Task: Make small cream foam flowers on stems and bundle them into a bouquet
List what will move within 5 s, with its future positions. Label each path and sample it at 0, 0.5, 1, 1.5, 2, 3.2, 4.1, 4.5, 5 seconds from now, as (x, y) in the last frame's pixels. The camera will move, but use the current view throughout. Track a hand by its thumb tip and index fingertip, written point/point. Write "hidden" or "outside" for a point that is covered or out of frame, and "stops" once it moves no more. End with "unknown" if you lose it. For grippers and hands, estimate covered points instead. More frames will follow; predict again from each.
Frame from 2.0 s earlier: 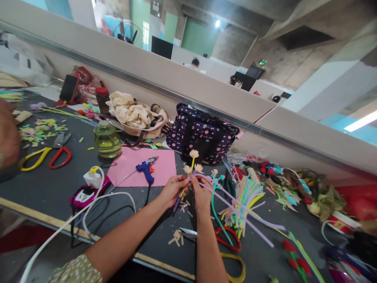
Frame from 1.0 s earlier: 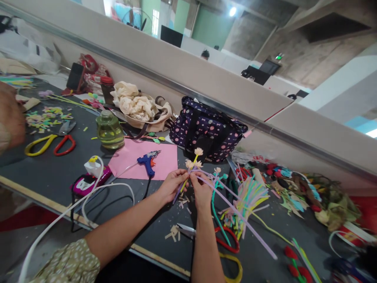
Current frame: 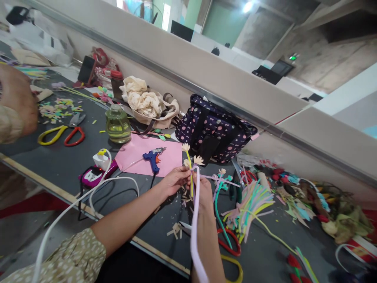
cream flower bouquet with yellow and lilac pipe-cleaner stems: (191, 167) (195, 165) (193, 166) (193, 166) (193, 165) (198, 169) (203, 188) (202, 189) (193, 164)
left hand: (193, 173)/(190, 173) (195, 174)/(193, 173) (193, 171)/(192, 171) (193, 171)/(191, 172) (195, 171)/(192, 171) (197, 175)/(193, 175) (202, 190)/(199, 191) (197, 187)/(195, 189) (187, 166)/(187, 169)

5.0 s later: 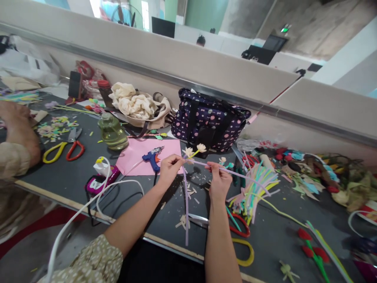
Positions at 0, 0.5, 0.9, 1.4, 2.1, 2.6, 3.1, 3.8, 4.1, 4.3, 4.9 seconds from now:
cream flower bouquet with yellow and lilac pipe-cleaner stems: (190, 158) (193, 161) (194, 161) (196, 166) (193, 165) (189, 161) (190, 163) (190, 164) (191, 164) (191, 163) (195, 163)
left hand: (184, 160)/(185, 163) (189, 163)/(188, 166) (192, 167)/(190, 166) (194, 173)/(192, 173) (193, 171)/(192, 168) (189, 165)/(187, 163) (191, 168)/(191, 164) (192, 170)/(191, 166) (192, 169)/(191, 165) (192, 169)/(190, 166) (195, 172)/(194, 164)
right hand: (214, 164)/(208, 164) (219, 165)/(216, 164) (214, 165)/(215, 162) (211, 164)/(214, 166) (204, 166)/(209, 166) (198, 167)/(203, 164) (200, 166)/(201, 165) (195, 168)/(195, 170) (196, 168)/(196, 169) (196, 167)/(196, 169) (201, 166)/(201, 168)

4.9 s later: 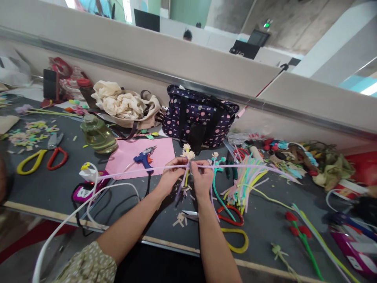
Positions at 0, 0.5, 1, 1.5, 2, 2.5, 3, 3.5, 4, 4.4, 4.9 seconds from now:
cream flower bouquet with yellow and lilac pipe-cleaner stems: (188, 161) (185, 160) (185, 159) (183, 159) (181, 158) (181, 159) (186, 161) (191, 167) (185, 162) stops
left hand: (188, 169)/(187, 162) (186, 164)/(184, 163) (185, 163)/(184, 161) (183, 163)/(181, 163) (182, 162)/(180, 160) (182, 162)/(180, 162) (186, 165)/(182, 165) (188, 172)/(185, 171) (184, 166)/(182, 166) (183, 168)/(181, 167) (184, 166)/(184, 166)
right hand: (194, 163)/(194, 165) (189, 165)/(187, 167) (190, 164)/(188, 167) (195, 162)/(194, 165) (199, 166)/(197, 160) (195, 166)/(195, 165) (202, 162)/(201, 163) (204, 162)/(204, 162) (201, 161)/(202, 163) (193, 163)/(194, 165) (189, 167)/(190, 167)

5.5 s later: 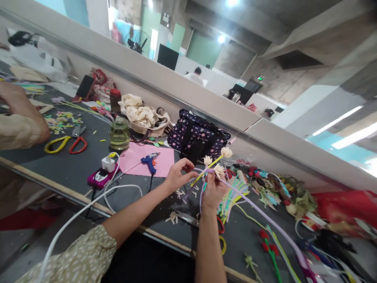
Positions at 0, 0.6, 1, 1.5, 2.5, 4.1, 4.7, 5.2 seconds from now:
cream flower bouquet with yellow and lilac pipe-cleaner stems: (208, 168) (184, 269) outside outside outside outside outside outside
left hand: (199, 175)/(194, 171) outside/(179, 273) outside outside outside outside outside outside
right hand: (210, 173)/(208, 174) outside outside outside outside outside outside outside

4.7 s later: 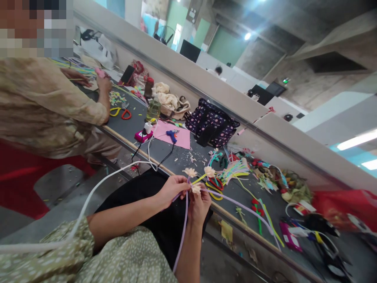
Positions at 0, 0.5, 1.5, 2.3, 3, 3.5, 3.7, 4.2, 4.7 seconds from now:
cream flower bouquet with yellow and lilac pipe-cleaner stems: (194, 183) (194, 182) (192, 173) (195, 173) (194, 171) (193, 179) (192, 181) stops
left hand: (193, 185)/(189, 187) (193, 186)/(189, 187) (190, 179)/(188, 180) (192, 177)/(193, 176) (193, 174)/(194, 174) (190, 183)/(191, 182) (190, 186)/(191, 185) (191, 180)/(192, 181) (193, 182)/(193, 182)
right hand: (194, 188)/(196, 189) (194, 186)/(196, 187) (193, 181)/(192, 182) (199, 178)/(198, 179) (200, 175)/(199, 176) (199, 183)/(198, 183) (199, 185)/(198, 184) (198, 184)/(198, 186) (202, 183)/(201, 184)

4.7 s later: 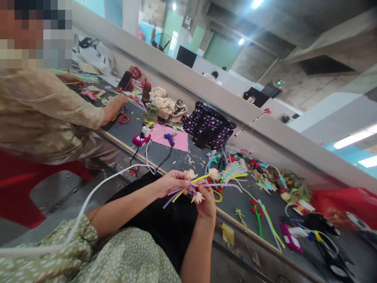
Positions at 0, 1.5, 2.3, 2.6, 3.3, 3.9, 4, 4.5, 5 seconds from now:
left hand: (191, 184)/(191, 185) (187, 184)/(190, 181) (189, 181)/(188, 180) (189, 180)/(188, 181) (188, 180)/(186, 183) (187, 190)/(186, 191) (187, 189)/(186, 191) (191, 184)/(189, 187) (190, 187)/(193, 182)
right hand: (200, 185)/(199, 187) (192, 183)/(192, 185) (190, 182)/(190, 183) (192, 181)/(191, 184) (196, 183)/(195, 184) (197, 187)/(196, 187) (197, 187)/(195, 188) (197, 187)/(199, 188) (198, 184)/(199, 186)

